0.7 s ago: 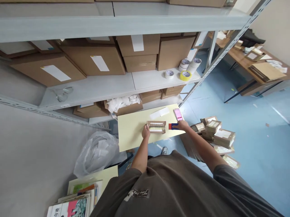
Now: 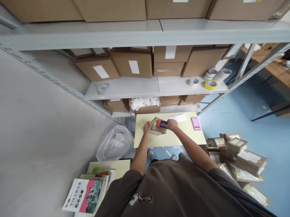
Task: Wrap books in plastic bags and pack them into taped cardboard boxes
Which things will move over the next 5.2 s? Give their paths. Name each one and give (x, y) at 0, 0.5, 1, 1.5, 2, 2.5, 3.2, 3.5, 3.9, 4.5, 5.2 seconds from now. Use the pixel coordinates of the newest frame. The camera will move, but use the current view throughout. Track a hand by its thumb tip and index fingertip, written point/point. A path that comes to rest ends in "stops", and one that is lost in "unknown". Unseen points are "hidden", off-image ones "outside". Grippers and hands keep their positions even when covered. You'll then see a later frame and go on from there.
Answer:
small cardboard box: (157, 127) (159, 128) (162, 128) (161, 127) (161, 127) (159, 121) (156, 123) stops
orange and blue tape dispenser: (162, 124) (160, 124) (180, 128) (185, 129) (188, 131) stops
white adhesive label: (173, 119) (173, 119) (173, 119) (173, 119) (173, 119) (173, 119) (173, 119) (173, 119) (172, 119) (176, 117) (178, 117)
left hand: (150, 122)/(150, 122) (153, 123)/(155, 124) (157, 123)/(158, 124) (156, 123)/(157, 124) (155, 124)/(156, 125) (155, 127)/(154, 126) (162, 122)/(162, 117) (171, 121)/(171, 117) (172, 119)/(170, 117) (177, 115)/(176, 115) (185, 117)/(182, 117)
right hand: (162, 124)/(167, 124) (159, 126)/(165, 124) (178, 129)/(184, 128) (185, 133)/(186, 133) (166, 129)/(166, 126) (163, 128)/(163, 124) (171, 129)/(171, 120) (178, 123)/(178, 116) (176, 124)/(175, 118) (181, 115)/(179, 117) (185, 117)/(183, 117)

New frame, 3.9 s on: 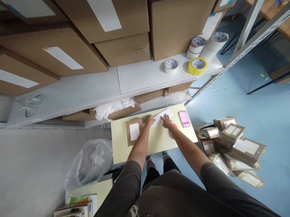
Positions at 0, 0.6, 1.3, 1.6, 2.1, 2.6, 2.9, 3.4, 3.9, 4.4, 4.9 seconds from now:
white adhesive label: (157, 119) (158, 121) (158, 125) (156, 125) (166, 122) (146, 131) (139, 131) (144, 132) (151, 139) (156, 145) (158, 146)
left hand: (156, 120)/(154, 117) (158, 119)/(157, 118) (166, 124)/(164, 122) (163, 120)/(162, 120) (168, 120)/(166, 118) (148, 136)/(145, 137) (145, 141)/(143, 139) (149, 141)/(147, 139) (153, 143)/(146, 138) (157, 149)/(156, 146) (160, 151)/(159, 146)
right hand: (163, 125)/(160, 116) (162, 119)/(162, 119) (167, 123)/(165, 122) (174, 120)/(176, 122) (175, 122)/(175, 124) (153, 129)/(151, 126) (153, 137)/(152, 137) (155, 142)/(156, 141) (156, 146)/(156, 145) (157, 151)/(157, 150) (160, 152)/(159, 150)

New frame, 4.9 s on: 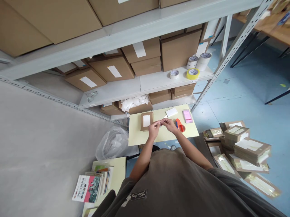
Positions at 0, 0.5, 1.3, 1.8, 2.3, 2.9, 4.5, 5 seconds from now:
white adhesive label: (160, 120) (161, 120) (155, 118) (145, 116) (124, 116) (120, 117) (149, 123) (148, 125)
label backing paper: hidden hidden (162, 115) (155, 115) (139, 108) hidden hidden hidden
left hand: (162, 123)/(161, 121) (162, 122)/(162, 121) (152, 117)/(154, 119) (142, 114)/(144, 116) (121, 116)/(125, 118) (119, 119)/(123, 120) (148, 125)/(145, 124) (148, 127)/(147, 122)
right hand: (161, 122)/(161, 124) (161, 121)/(162, 123) (165, 118)/(167, 120) (157, 115)/(161, 117) (138, 107)/(141, 106) (132, 107)/(134, 108) (152, 126)/(155, 122) (151, 129)/(154, 126)

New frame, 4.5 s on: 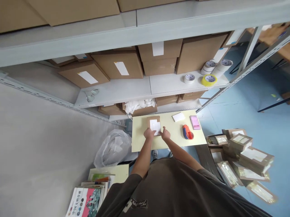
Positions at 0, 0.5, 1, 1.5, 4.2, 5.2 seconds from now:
small cardboard box: (154, 126) (153, 128) (140, 129) (154, 123) (224, 152) (222, 154)
left hand: (156, 130)/(152, 129) (155, 133)/(155, 127) (141, 135)/(136, 130) (152, 131)/(148, 122) unknown
right hand: (160, 132)/(162, 127) (159, 135)/(161, 131) (144, 135)/(145, 132) (157, 133)/(159, 127) (217, 160)/(217, 157) (195, 133)/(197, 128)

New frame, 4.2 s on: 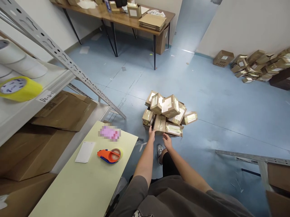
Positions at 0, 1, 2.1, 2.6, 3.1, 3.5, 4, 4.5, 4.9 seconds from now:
orange and blue tape dispenser: (110, 156) (111, 160) (100, 155) (48, 191) outside outside outside outside outside
right hand: (162, 137)/(162, 133) (107, 163)/(104, 153) (100, 166)/(99, 158) outside/(33, 216) outside outside outside outside outside

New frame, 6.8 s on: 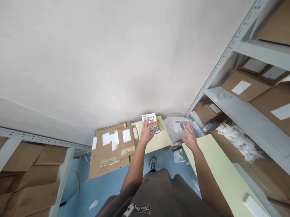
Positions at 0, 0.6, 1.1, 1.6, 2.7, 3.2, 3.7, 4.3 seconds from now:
white and pink book: (151, 124) (147, 123) (146, 122) (186, 129) (262, 162) (258, 159) (274, 163) (253, 165)
left hand: (155, 129)/(153, 121) (145, 128)/(144, 128) (142, 127)/(142, 125) (176, 133)/(175, 126) (250, 174)/(253, 167) (241, 151)/(244, 148) (261, 174)/(263, 168) (240, 157)/(239, 154)
right hand: (181, 134)/(183, 125) (150, 133)/(150, 126) (152, 128)/(154, 122) (191, 139)/(192, 135) (247, 174)/(250, 171) (255, 174)/(260, 174) unknown

